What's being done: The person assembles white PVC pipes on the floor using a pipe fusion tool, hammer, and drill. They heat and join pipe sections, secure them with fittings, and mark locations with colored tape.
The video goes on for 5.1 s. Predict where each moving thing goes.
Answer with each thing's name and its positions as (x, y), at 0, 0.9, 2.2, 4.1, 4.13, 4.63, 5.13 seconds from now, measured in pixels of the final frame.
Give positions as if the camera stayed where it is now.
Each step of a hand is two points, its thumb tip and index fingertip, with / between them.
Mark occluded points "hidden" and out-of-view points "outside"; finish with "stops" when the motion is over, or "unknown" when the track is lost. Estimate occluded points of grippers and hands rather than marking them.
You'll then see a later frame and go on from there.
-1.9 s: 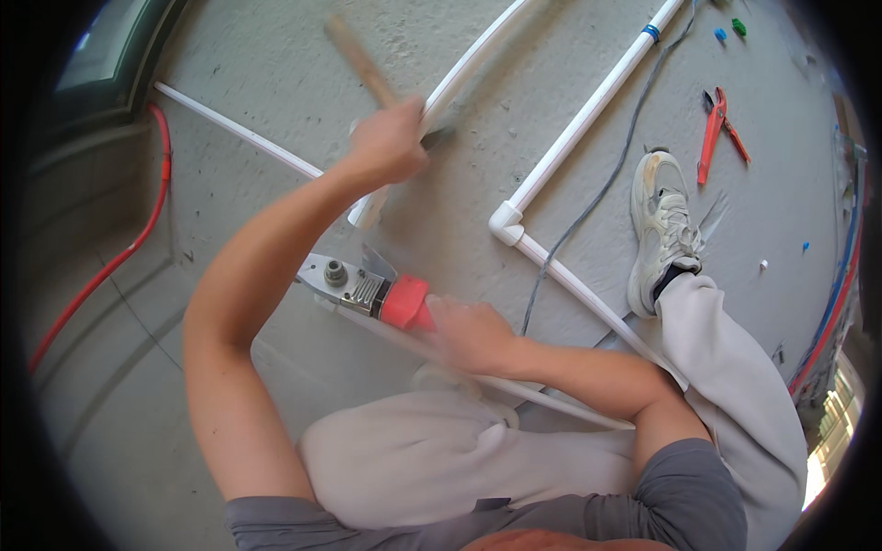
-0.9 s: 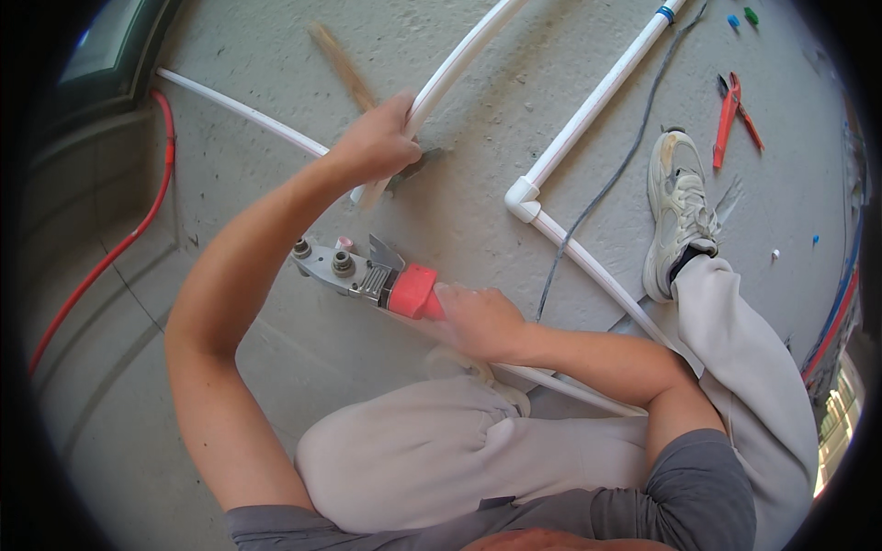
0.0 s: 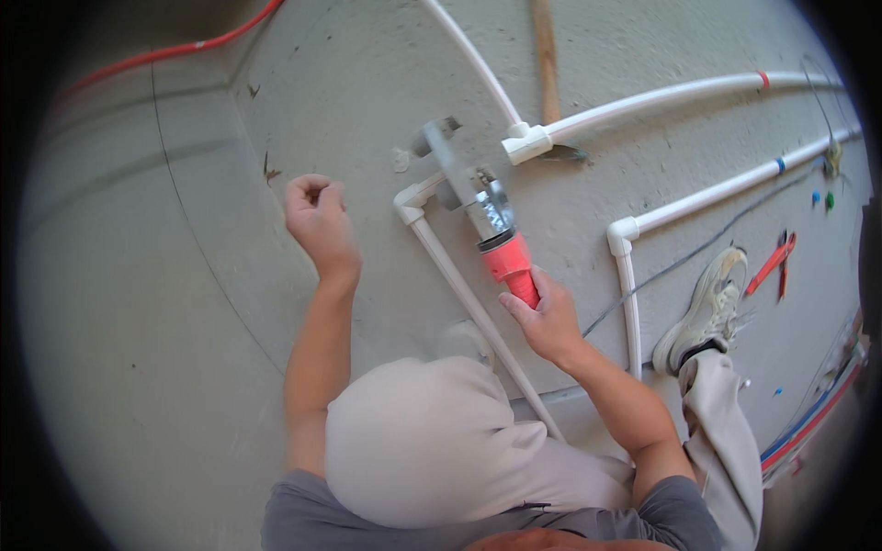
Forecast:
red-handled pipe fusion tool: (503, 252) (516, 243) (522, 243) (533, 254) (534, 254) (526, 247) (523, 250)
white pipe with elbow and short stub: (469, 300) (469, 300) (472, 303) (464, 293) (465, 293) (461, 284) (457, 286)
left hand: (334, 179)/(329, 180) (551, 151)/(553, 137) (438, 207)/(431, 195) (424, 177)/(429, 189) (425, 177)/(429, 189) (429, 179)/(434, 191) (423, 181)/(427, 195)
right hand: (504, 298)/(516, 282) (508, 292)/(520, 283) (514, 290)/(523, 283) (523, 296)/(532, 288) (524, 296)/(532, 288) (570, 243)/(584, 224) (569, 161)/(599, 136)

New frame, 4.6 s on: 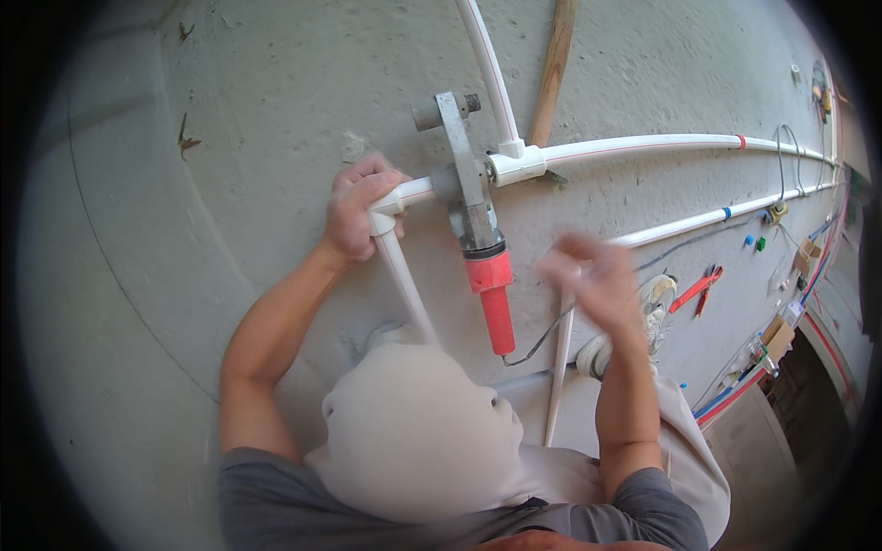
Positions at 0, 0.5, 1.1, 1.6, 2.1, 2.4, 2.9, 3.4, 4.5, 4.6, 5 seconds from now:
left hand: (387, 174)/(389, 189) (384, 179)/(384, 195) (391, 185)/(386, 202) (389, 185)/(387, 202) (392, 180)/(388, 199) (405, 181)/(399, 199) (419, 178)/(405, 197) (398, 169)/(405, 198) (407, 170)/(413, 193) stops
right hand: (534, 268)/(548, 249) (547, 183)/(581, 163) (552, 191)/(588, 172) (550, 190)/(587, 171) (548, 187)/(582, 168) (552, 190)/(588, 170) (553, 189)/(589, 168) (547, 190)/(584, 170) stops

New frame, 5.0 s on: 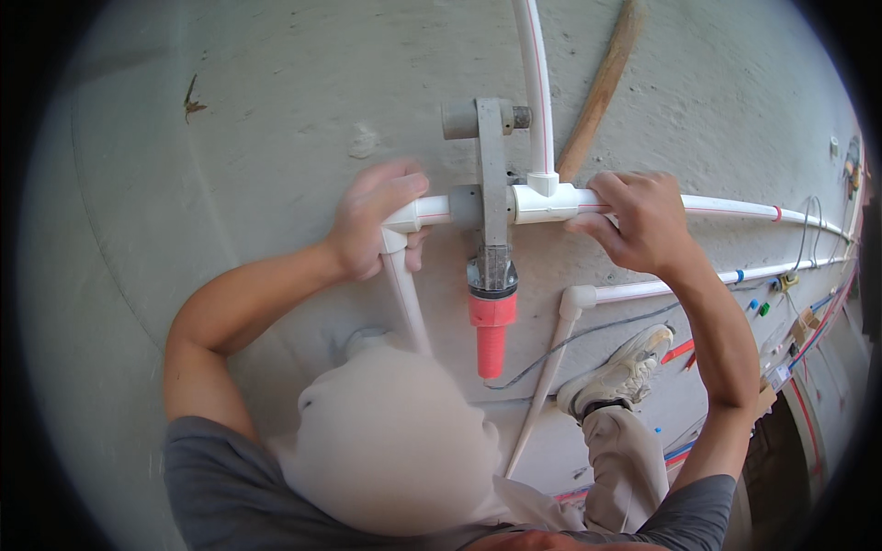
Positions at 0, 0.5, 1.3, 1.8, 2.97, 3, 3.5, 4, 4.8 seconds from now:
red-handled pipe fusion tool: (492, 304) (498, 299) (483, 287) (446, 288) (761, 120) (760, 120) (757, 115) (721, 174) (721, 174)
white pipe with tee fitting and red tape: (634, 202) (616, 188) stops
white pipe with elbow and short stub: (412, 314) (420, 326) (428, 352) (391, 346) (456, 339) (456, 338) (455, 318) (457, 317) (462, 328)
left hand: (420, 180)/(420, 201) (413, 177)/(409, 197) (409, 168)/(404, 192) (348, 180)/(351, 199) (437, 191)/(441, 185) (439, 191)/(442, 186) (459, 194)/(458, 194) (461, 190)/(462, 193) (450, 160)/(461, 185)
right hand: (567, 227)/(606, 209) (529, 310)/(541, 286) (453, 313)/(462, 312) (428, 321)/(433, 316) (736, 121)/(735, 123) (735, 122)/(734, 123) (733, 117)/(731, 124) (633, 170)/(651, 148) (563, 204)/(596, 192)

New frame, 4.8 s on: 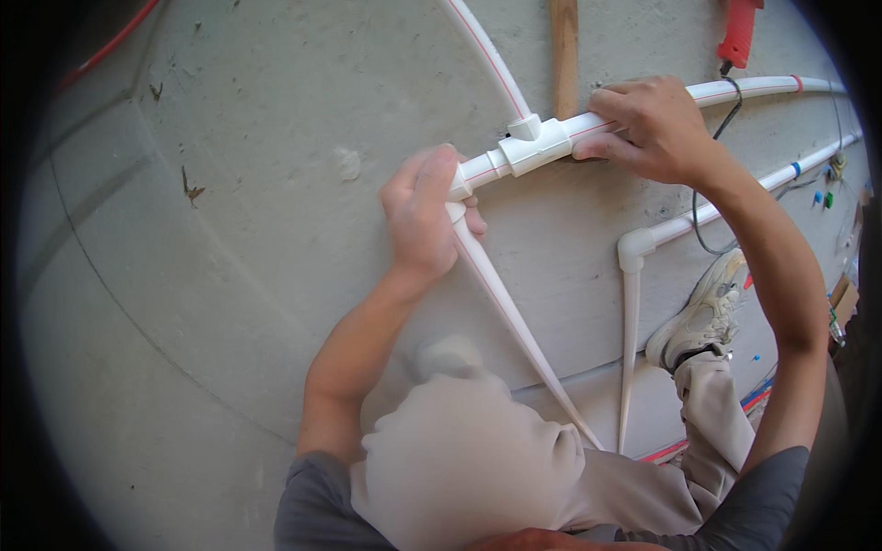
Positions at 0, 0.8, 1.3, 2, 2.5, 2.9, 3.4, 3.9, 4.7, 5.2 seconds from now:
wooden-handled hammer: (565, 52) (565, 52) (565, 52) (555, 91) (542, 6) outside stops
white pipe with tee fitting and red tape: (623, 117) (623, 118) (622, 117) (599, 125) (599, 125) (615, 110) (615, 109) (617, 108) (619, 107) (638, 103)
white pipe with elbow and short stub: (513, 317) (526, 317) (525, 314) (527, 320) (522, 313) (519, 313) (516, 312) (521, 320) (516, 310) (509, 280)
left hand: (440, 148)/(465, 167) (446, 144)/(469, 164) (450, 145)/(470, 169) (452, 144)/(469, 165) (460, 153)/(435, 146) (489, 212)/(455, 193) (479, 207)/(454, 197) (483, 207)/(447, 197) (482, 204)/(449, 198) (488, 201)/(446, 179)
right hand: (580, 149)/(611, 123) (576, 149)/(612, 127) (576, 150)/(610, 127) (539, 45)/(576, 66) (533, 83)/(558, 51) (566, 148)/(569, 112) (558, 145)/(571, 119) (558, 143)/(559, 115) (544, 191)/(545, 179) (550, 151)/(537, 96)

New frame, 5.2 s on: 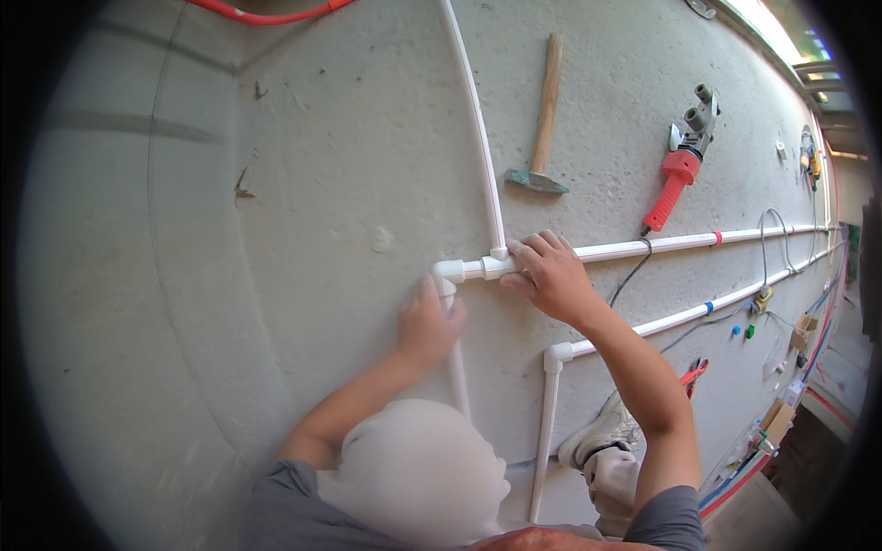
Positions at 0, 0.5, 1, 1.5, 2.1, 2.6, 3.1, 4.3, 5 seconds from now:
white pipe with tee fitting and red tape: (579, 255) (562, 259) (559, 258) (553, 258) (551, 254) (558, 251) (560, 250) (576, 252) (563, 255)
white pipe with elbow and short stub: (456, 365) (457, 381) (460, 387) (470, 391) (471, 393) (467, 399) (465, 395) (455, 378) (464, 385)
left hand: (456, 304)/(432, 279) (455, 313)/(420, 266) (457, 307)/(422, 265) (449, 294)/(439, 251) (451, 290)/(440, 250) (451, 288)/(442, 250) (454, 287)/(445, 248) (470, 281)/(462, 255) (461, 281)/(452, 255)
right hand: (512, 276)/(514, 238) (504, 280)/(510, 242) (502, 279)/(510, 240) (543, 268)/(557, 257) (543, 269)/(560, 260) (543, 268)/(561, 257) (548, 264)/(558, 253) (553, 264)/(571, 255) (556, 266)/(566, 262)

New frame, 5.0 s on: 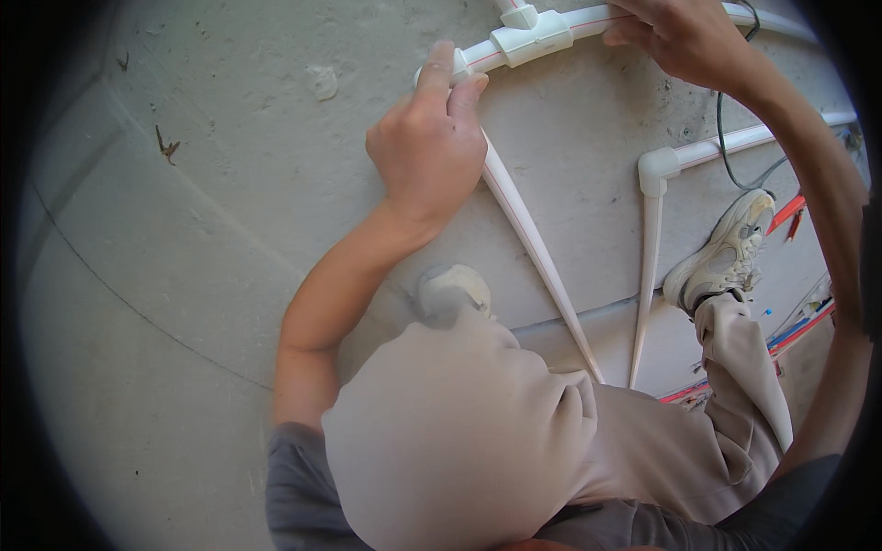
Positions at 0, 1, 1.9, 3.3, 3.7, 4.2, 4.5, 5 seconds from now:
white pipe with tee fitting and red tape: (627, 17) (636, 15) (648, 11) (649, 12) (650, 11) (650, 11) (648, 13) (628, 17)
white pipe with elbow and short stub: (531, 241) (518, 226) (511, 225) (507, 211) (509, 214) (508, 213) (510, 213) (524, 233)
left hand: (477, 84)/(447, 51) (479, 74)/(437, 67) (493, 72)/(444, 97) (491, 70)/(444, 89) (492, 72)/(446, 89) (492, 72)/(445, 89) (490, 70)/(443, 87) (473, 74)/(419, 97)
right hand: (625, 31)/(641, 23) (619, 26)/(641, 15) (621, 29)/(643, 16) (619, 30)/(645, 16) (619, 34)/(645, 16) (619, 34)/(647, 17) (618, 34)/(645, 18) (607, 40)/(622, 22)

